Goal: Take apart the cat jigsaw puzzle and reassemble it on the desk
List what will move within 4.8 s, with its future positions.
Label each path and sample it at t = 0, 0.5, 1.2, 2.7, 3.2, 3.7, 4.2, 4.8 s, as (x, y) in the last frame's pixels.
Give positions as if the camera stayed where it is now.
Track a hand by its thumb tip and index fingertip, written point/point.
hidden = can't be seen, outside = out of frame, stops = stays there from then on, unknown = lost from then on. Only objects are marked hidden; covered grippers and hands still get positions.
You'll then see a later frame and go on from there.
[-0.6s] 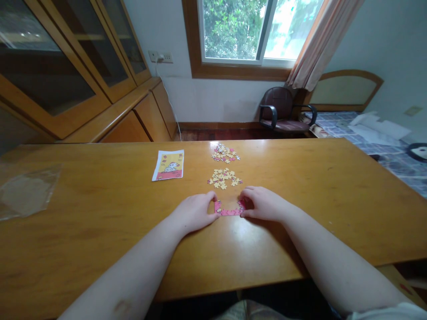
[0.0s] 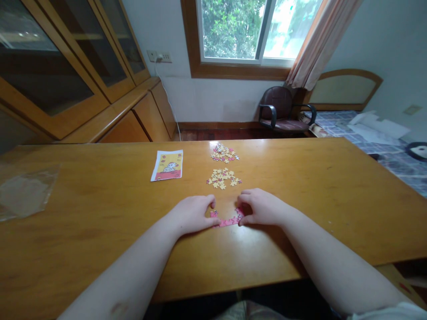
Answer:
yellow puzzle edge piece: (216, 185) (214, 192) (209, 200) (213, 207) stops
left hand: (219, 220)/(213, 209) (211, 195)/(214, 190) (207, 201)/(207, 200) (214, 207)/(214, 206) (213, 208)/(210, 206) (213, 207)/(210, 207) (213, 219)/(213, 213) (213, 218)/(213, 208)
right hand: (240, 223)/(240, 211) (235, 209)/(234, 206) (235, 209)/(234, 208) (233, 220)/(231, 213) stops

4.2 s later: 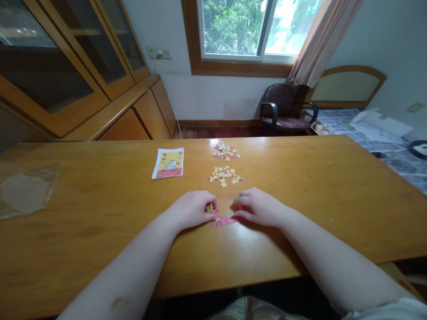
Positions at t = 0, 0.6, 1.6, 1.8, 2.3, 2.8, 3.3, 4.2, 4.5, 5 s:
yellow puzzle edge piece: hidden hidden (238, 177) (241, 178) (247, 180) (251, 183) (249, 188) (237, 201) stops
left hand: (214, 217)/(214, 211) (214, 216)/(214, 206) (215, 197)/(217, 199) (216, 196)/(218, 198) (215, 195)/(216, 198) (221, 219)/(222, 202) (219, 224)/(225, 206) (219, 224)/(222, 208) stops
right hand: (235, 214)/(232, 211) (235, 215)/(233, 211) (235, 190)/(233, 172) (233, 189)/(231, 170) (254, 181)/(246, 182) (253, 187)/(252, 187) (251, 190)/(251, 188) (238, 202)/(236, 202) (238, 202)/(238, 200) (242, 223)/(236, 202)

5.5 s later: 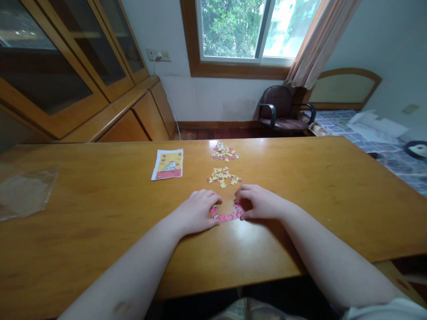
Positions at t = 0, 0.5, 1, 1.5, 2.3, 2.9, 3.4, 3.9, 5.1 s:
left hand: (218, 221)/(221, 206) (219, 221)/(222, 207) (220, 222)/(223, 207) (220, 225)/(224, 209) (207, 183)/(207, 177) (224, 184)/(224, 169) (219, 181)/(220, 171) (220, 188)/(226, 179) (219, 186)/(219, 183)
right hand: (243, 219)/(238, 206) (243, 218)/(238, 206) (244, 220)/(235, 204) (245, 223)/(235, 206) (239, 183)/(240, 176) (221, 189)/(220, 169) (233, 178)/(227, 169) (234, 173)/(231, 171) (234, 173)/(232, 173)

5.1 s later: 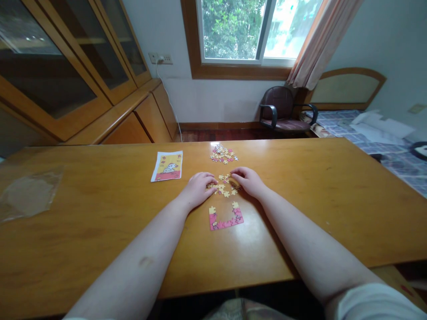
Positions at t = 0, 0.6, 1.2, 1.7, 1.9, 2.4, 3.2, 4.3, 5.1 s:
left hand: (217, 188)/(217, 185) (208, 184)/(214, 186) (205, 181)/(211, 181) (213, 186)/(214, 183) (212, 184)/(211, 183) (205, 181)/(210, 178) (205, 182)/(211, 184) (207, 185)/(212, 178) (217, 192)/(220, 190)
right hand: (232, 175)/(230, 175) (235, 173)/(232, 173) (238, 169)/(237, 173) (237, 170)/(236, 174) (236, 170)/(237, 175) (236, 171)/(237, 176) (230, 180)/(228, 181) (236, 190)/(234, 182) (233, 185)/(226, 185)

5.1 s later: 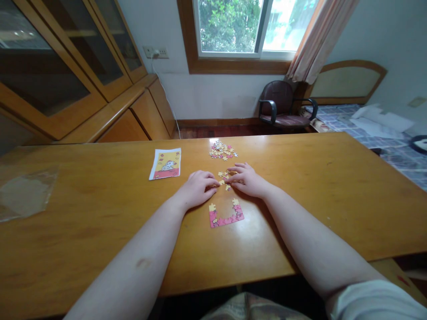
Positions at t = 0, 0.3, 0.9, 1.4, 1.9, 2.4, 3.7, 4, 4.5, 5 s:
yellow patterned puzzle piece: hidden hidden (235, 178) (231, 183) (228, 187) stops
left hand: (216, 189)/(220, 187) (218, 191)/(223, 181) (221, 189)/(226, 185) (222, 196)/(228, 194) (221, 196)/(228, 194) (221, 195)/(227, 193) (203, 176)/(204, 177) (199, 175)/(202, 174) (203, 178)/(204, 177) (196, 176)/(201, 177)
right hand: (233, 182)/(226, 181) (242, 170)/(238, 171) (238, 174)/(240, 173) (233, 182)/(233, 181) (229, 186)/(227, 186) (230, 186)/(228, 188) (236, 179)/(231, 179) (241, 175)/(235, 177) (243, 171)/(237, 172) (242, 172)/(236, 173)

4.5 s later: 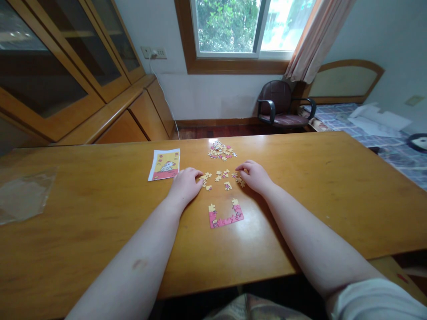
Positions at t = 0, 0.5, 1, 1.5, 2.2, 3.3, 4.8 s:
left hand: (202, 178)/(203, 177) (195, 177)/(201, 177) (202, 183)/(208, 181) (205, 179)/(207, 180) (220, 181)/(215, 179) (214, 186)/(219, 179) (197, 180)/(198, 177)
right hand: (242, 171)/(236, 172) (241, 172)/(235, 173) (241, 172)/(235, 173) (238, 173)/(234, 175) (223, 186)/(223, 181) (236, 192)/(231, 191) (231, 194)/(228, 193)

